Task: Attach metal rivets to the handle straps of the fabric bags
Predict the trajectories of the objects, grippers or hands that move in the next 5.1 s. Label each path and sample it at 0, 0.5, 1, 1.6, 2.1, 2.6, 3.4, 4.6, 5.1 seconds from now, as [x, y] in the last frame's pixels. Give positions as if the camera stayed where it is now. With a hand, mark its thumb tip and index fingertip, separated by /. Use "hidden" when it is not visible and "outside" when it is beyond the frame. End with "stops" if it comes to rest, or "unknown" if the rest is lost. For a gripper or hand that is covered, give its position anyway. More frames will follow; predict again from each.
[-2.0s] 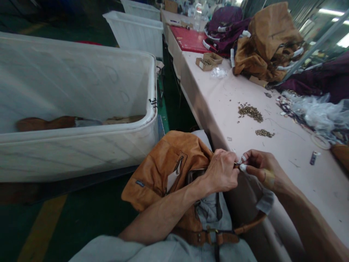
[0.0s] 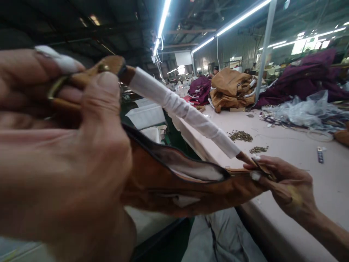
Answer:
tan fabric bag with white-wrapped handle: [174, 186] [226, 230] [213, 224] [209, 222] [206, 214] [203, 207] [205, 221] [208, 230] [207, 231]
small brass rivet: hidden hidden hidden hidden hidden hidden [220, 174] [225, 180] [224, 180]
right hand: [256, 177]/[257, 162] [249, 176]/[243, 181] [238, 176]/[237, 169] [233, 175]/[234, 181] [232, 149]/[230, 151] unknown

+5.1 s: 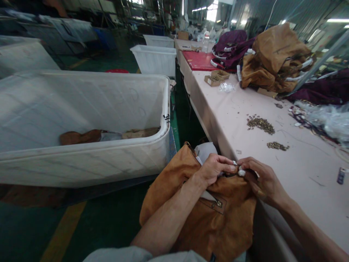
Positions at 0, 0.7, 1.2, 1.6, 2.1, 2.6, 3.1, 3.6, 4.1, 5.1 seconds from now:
tan fabric bag with white-wrapped handle: [203, 207] [202, 207] [202, 205] [203, 204] [203, 200] [202, 190] [202, 184] [199, 188] [195, 202] [200, 209]
small brass rivet cap: hidden hidden hidden hidden hidden hidden hidden [286, 142] [247, 165] [244, 177]
left hand: [238, 171]/[237, 166] [238, 176]/[239, 168] [241, 175]/[240, 172] [242, 173]/[242, 173] [233, 164]/[235, 164] [242, 169]/[238, 170] [242, 168]/[239, 166] [243, 169]/[241, 168] [241, 173]/[240, 171] [244, 184]/[243, 180]
right hand: [245, 173]/[242, 172] [248, 173]/[247, 171] [251, 177]/[245, 172] [252, 176]/[247, 172] [253, 179]/[248, 168] [253, 175]/[249, 167] [288, 137]/[291, 140] [287, 136]/[288, 134] [256, 171]/[252, 168] [249, 182]/[248, 179]

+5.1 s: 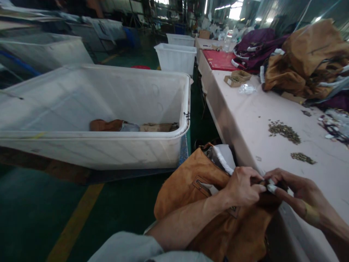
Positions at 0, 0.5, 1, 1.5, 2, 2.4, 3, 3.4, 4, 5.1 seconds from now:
tan fabric bag with white-wrapped handle: [215, 207] [212, 201] [213, 199] [215, 204] [217, 212] [215, 218] [210, 216] [209, 213] [212, 200] [227, 214]
small brass rivet cap: [267, 183] [270, 179] [267, 177] hidden hidden hidden hidden hidden [308, 186] [273, 166]
left hand: [267, 191]/[266, 186] [265, 190]/[263, 180] [265, 188]/[263, 179] [265, 178]/[259, 177] [241, 167]/[244, 172] [230, 162]/[243, 169] [224, 161]/[237, 167] [221, 159]/[234, 166] [276, 185]/[275, 176] [265, 170]/[260, 173]
right hand: [273, 189]/[271, 186] [274, 187]/[271, 181] [273, 185]/[270, 180] [270, 184]/[269, 182] [268, 190]/[266, 186] [241, 195]/[238, 198] [233, 194]/[234, 199] [232, 193]/[229, 192] [306, 194]/[311, 195] [281, 175]/[275, 173]

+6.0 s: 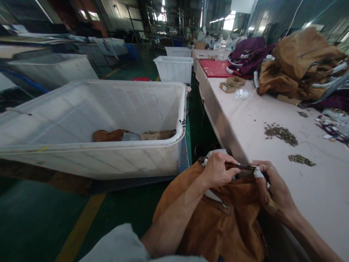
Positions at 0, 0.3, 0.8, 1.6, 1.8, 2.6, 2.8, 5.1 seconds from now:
tan fabric bag with white-wrapped handle: [214, 215] [212, 217] [211, 219] [208, 218] [208, 219] [210, 220] [210, 220] [249, 255]
small brass rivet cap: hidden hidden hidden [246, 176] [247, 177] [255, 181] [255, 180] hidden
left hand: [240, 172]/[240, 170] [245, 176]/[247, 177] [246, 182]/[249, 180] [246, 186]/[243, 179] [246, 187]/[245, 181] [251, 190]/[251, 181] [250, 189]/[250, 179] [280, 136]/[261, 132]
right hand: [259, 175]/[255, 171] [267, 176]/[263, 169] [259, 182]/[254, 176] [255, 184]/[252, 184] [254, 184]/[253, 186] [257, 187]/[257, 181] [258, 188]/[257, 180] unknown

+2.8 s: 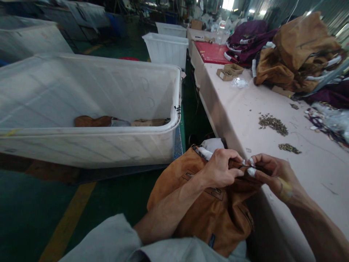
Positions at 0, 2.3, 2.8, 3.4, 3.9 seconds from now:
tan fabric bag with white-wrapped handle: [204, 204] hidden outside outside outside
left hand: [244, 174]/[244, 165] [284, 120]/[263, 117] [219, 99]/[220, 106] [255, 101]/[247, 92] [277, 91]/[268, 86]

